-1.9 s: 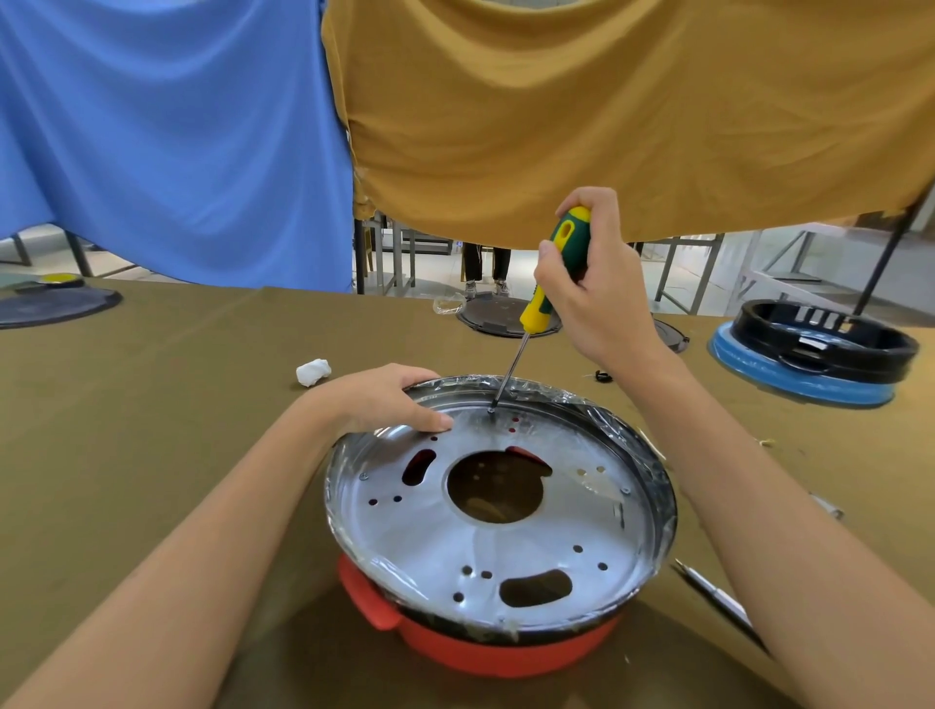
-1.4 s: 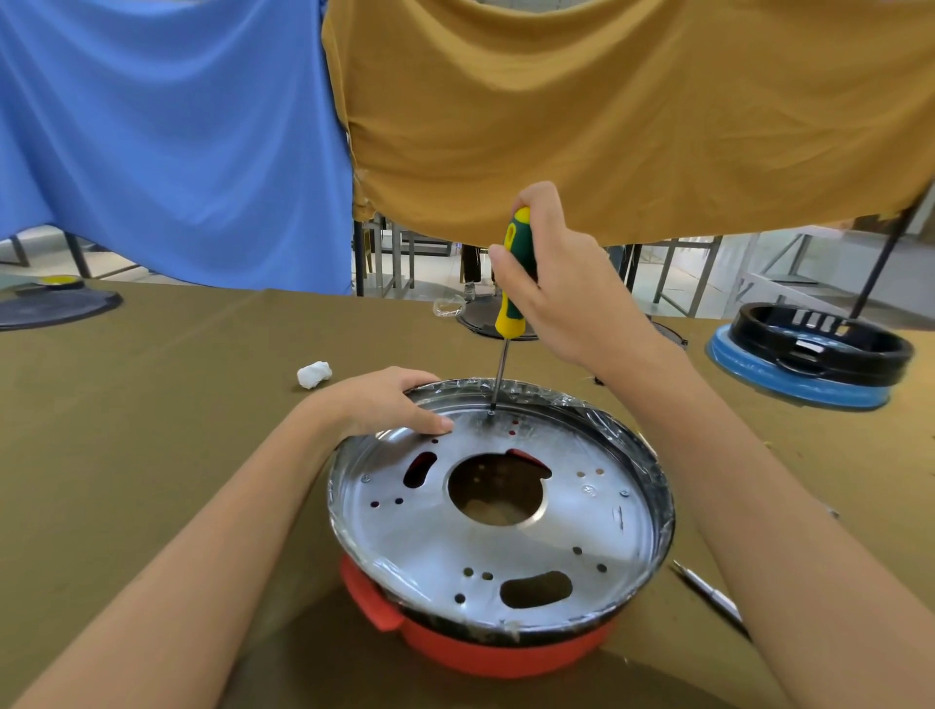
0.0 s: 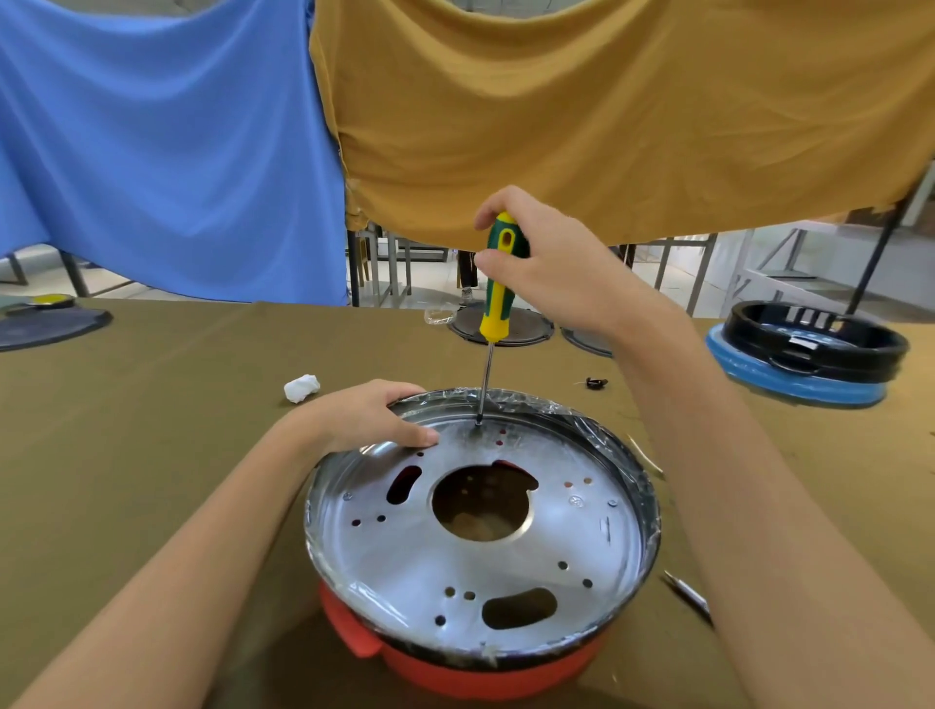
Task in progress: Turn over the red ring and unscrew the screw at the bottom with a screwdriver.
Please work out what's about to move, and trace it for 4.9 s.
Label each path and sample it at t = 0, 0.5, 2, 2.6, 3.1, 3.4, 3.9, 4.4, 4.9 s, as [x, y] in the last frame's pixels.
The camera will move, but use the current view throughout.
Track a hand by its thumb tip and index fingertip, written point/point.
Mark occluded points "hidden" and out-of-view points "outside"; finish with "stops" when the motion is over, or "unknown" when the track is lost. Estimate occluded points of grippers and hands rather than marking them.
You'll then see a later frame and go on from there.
right hand: [473, 248]/[478, 230] [499, 261]/[475, 228] [495, 244]/[497, 194] [475, 243]/[482, 229] [470, 247]/[481, 228] [487, 232]/[493, 183] [499, 227]/[491, 185] [501, 234]/[493, 195] [502, 238]/[497, 208]

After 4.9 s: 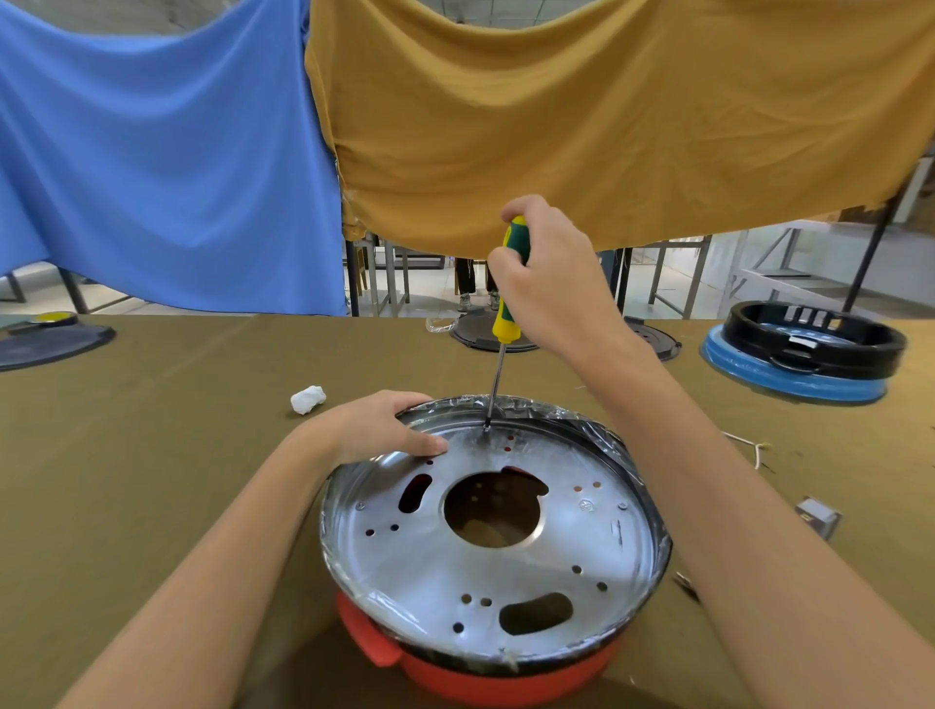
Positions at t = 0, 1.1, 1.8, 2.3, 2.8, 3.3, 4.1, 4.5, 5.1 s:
green and yellow screwdriver: [507, 313] [497, 312] [508, 312] [504, 316] [502, 310] [516, 309] [499, 314] [500, 315] [517, 292]
small screw: [486, 427] [486, 427] [486, 427] [486, 427] [486, 427] [486, 427] [486, 427] [486, 427] [477, 404]
right hand: [505, 248]/[499, 218] [455, 250]/[478, 222] [503, 245]/[499, 218] [473, 248]/[490, 220] [476, 255]/[491, 207] [491, 259]/[504, 187] [467, 255]/[480, 212] [470, 254]/[485, 210] [503, 247]/[514, 191]

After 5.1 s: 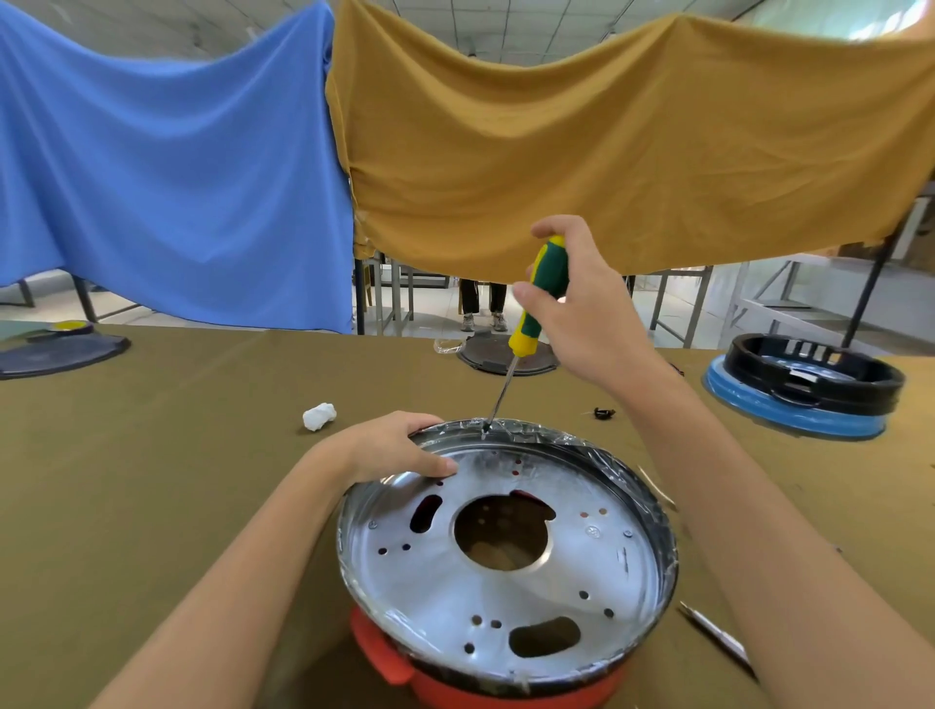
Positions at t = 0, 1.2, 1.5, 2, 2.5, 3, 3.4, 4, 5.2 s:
green and yellow screwdriver: [530, 322] [629, 440] [663, 419] [680, 403] [652, 485] [822, 488] [840, 539] [875, 470] [651, 291]
red ring with metal plate: [505, 566] [504, 575] [504, 575] [504, 575] [504, 575] [504, 575] [504, 575] [504, 575] [488, 457]
small screw: [486, 427] [483, 435] [452, 417] [465, 423] [542, 475] hidden hidden hidden hidden
left hand: [458, 462]/[459, 452] [494, 442]/[496, 457] [463, 417]/[462, 434] [468, 430]/[481, 451] [580, 490]/[607, 544] [621, 523]/[622, 563] [579, 577]/[535, 610] [499, 514]/[505, 518] [360, 457]/[396, 374]
right hand: [518, 279]/[530, 228] [665, 414]/[671, 416] [712, 404]/[702, 409] [686, 416]/[654, 402] [586, 541]/[619, 513] [729, 528]/[779, 532] [843, 599]/[862, 585] [829, 502]/[855, 509] [694, 221]/[709, 228]

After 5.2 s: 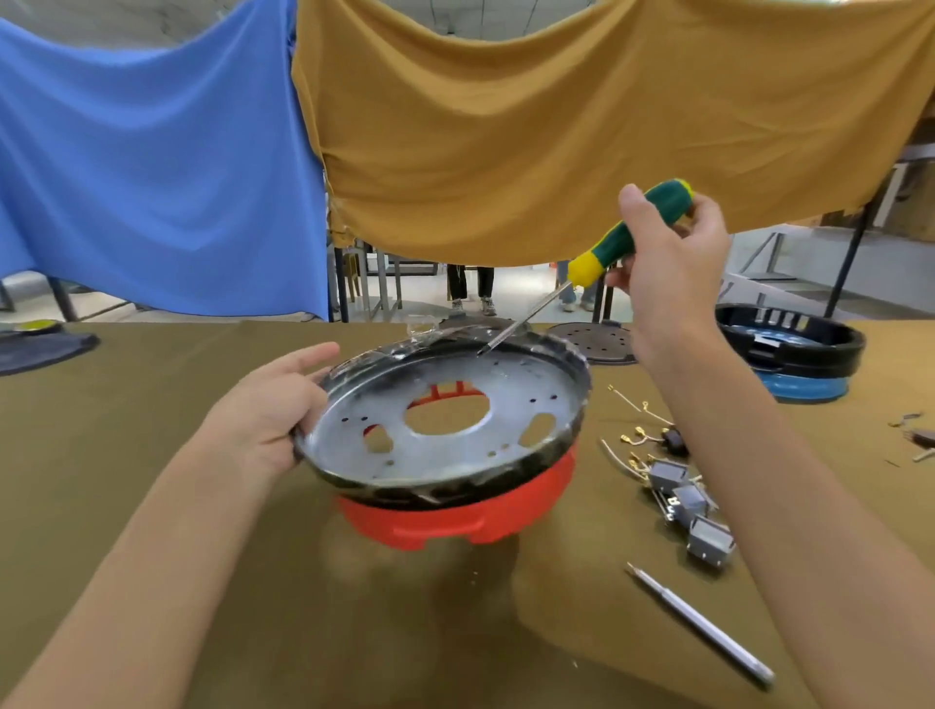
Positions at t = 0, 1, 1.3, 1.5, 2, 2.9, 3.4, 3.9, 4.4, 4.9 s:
green and yellow screwdriver: [596, 260] [562, 292] [549, 304] [537, 312] [530, 321] [490, 326] [491, 321] [499, 325] [497, 323] [491, 322]
red ring with metal plate: [446, 434] [497, 537] [502, 546] [502, 550] [503, 550] [498, 549] [495, 548] [495, 548] [497, 549] [503, 550]
left hand: [311, 438]/[350, 356] [401, 428]/[398, 392] [379, 453]/[431, 409] [430, 457]/[454, 395] [453, 464]/[466, 439] [451, 464]/[462, 445] [476, 458]/[483, 443] stops
right hand: [631, 186]/[650, 194] [562, 230]/[584, 197] [545, 245]/[561, 210] [532, 255]/[548, 221] [524, 266]/[538, 233] [452, 278]/[468, 240] [462, 278]/[463, 239] [474, 268]/[488, 210] [463, 277]/[484, 234] [460, 275]/[469, 236]

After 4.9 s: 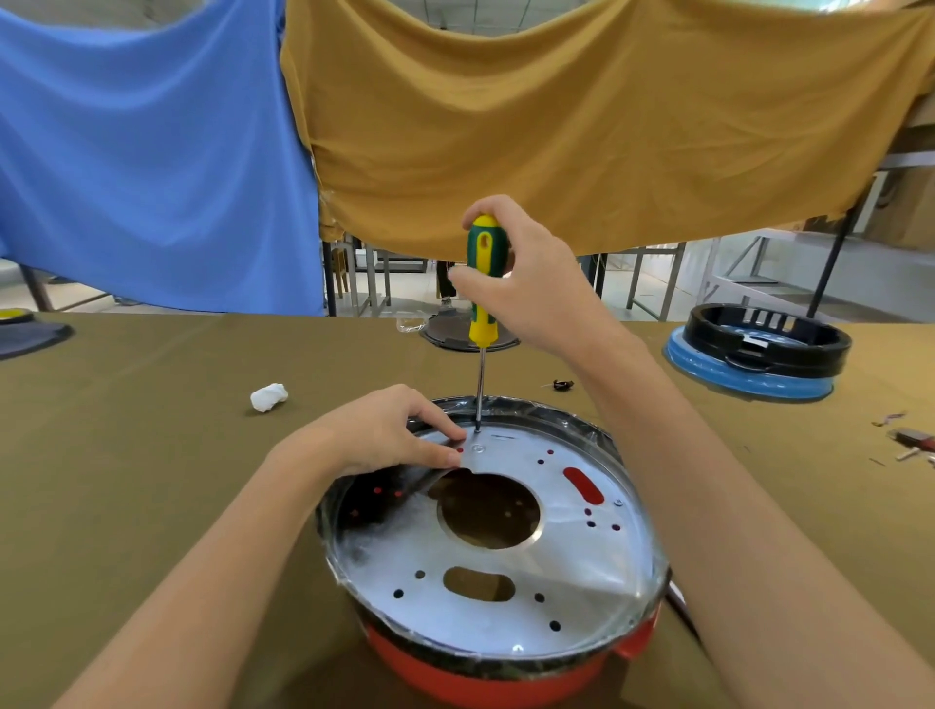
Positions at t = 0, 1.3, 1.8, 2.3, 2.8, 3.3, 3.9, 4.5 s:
right hand: [452, 264]/[462, 224] [457, 250]/[473, 201] [460, 248]/[472, 203] [460, 248]/[468, 208] [461, 250]/[467, 208] [461, 253]/[473, 207] [478, 254]/[481, 197] [476, 260]/[486, 200]

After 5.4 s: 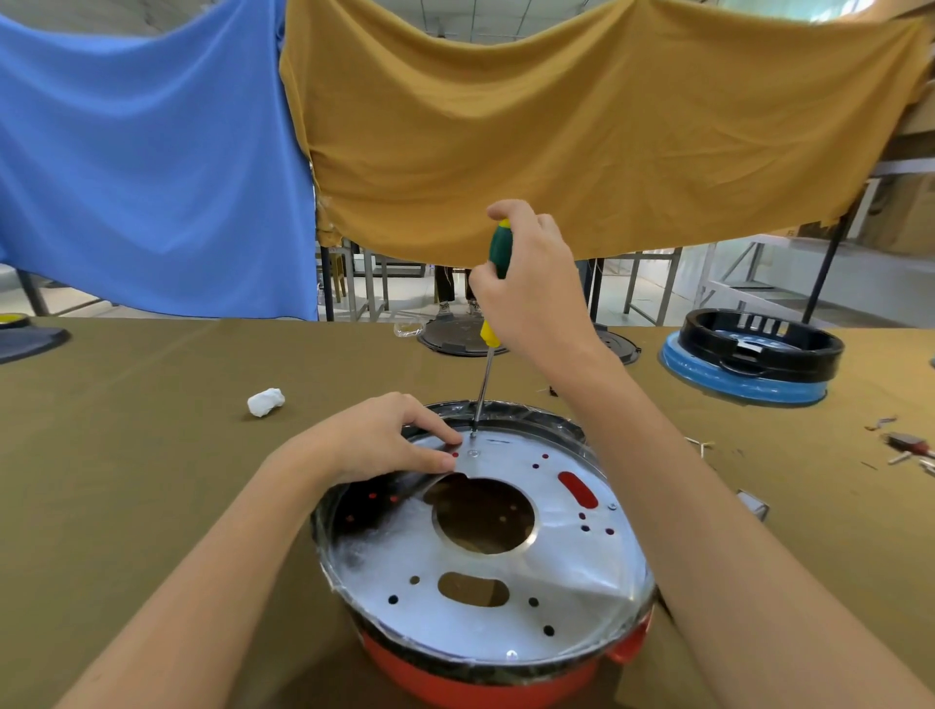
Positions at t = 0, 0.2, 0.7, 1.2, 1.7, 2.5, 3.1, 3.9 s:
right hand: [481, 256]/[486, 205] [466, 257]/[481, 224] [454, 251]/[478, 220] [453, 250]/[470, 219] [459, 252]/[475, 224] [460, 254]/[470, 220] [463, 247]/[471, 208] [452, 254]/[465, 215]

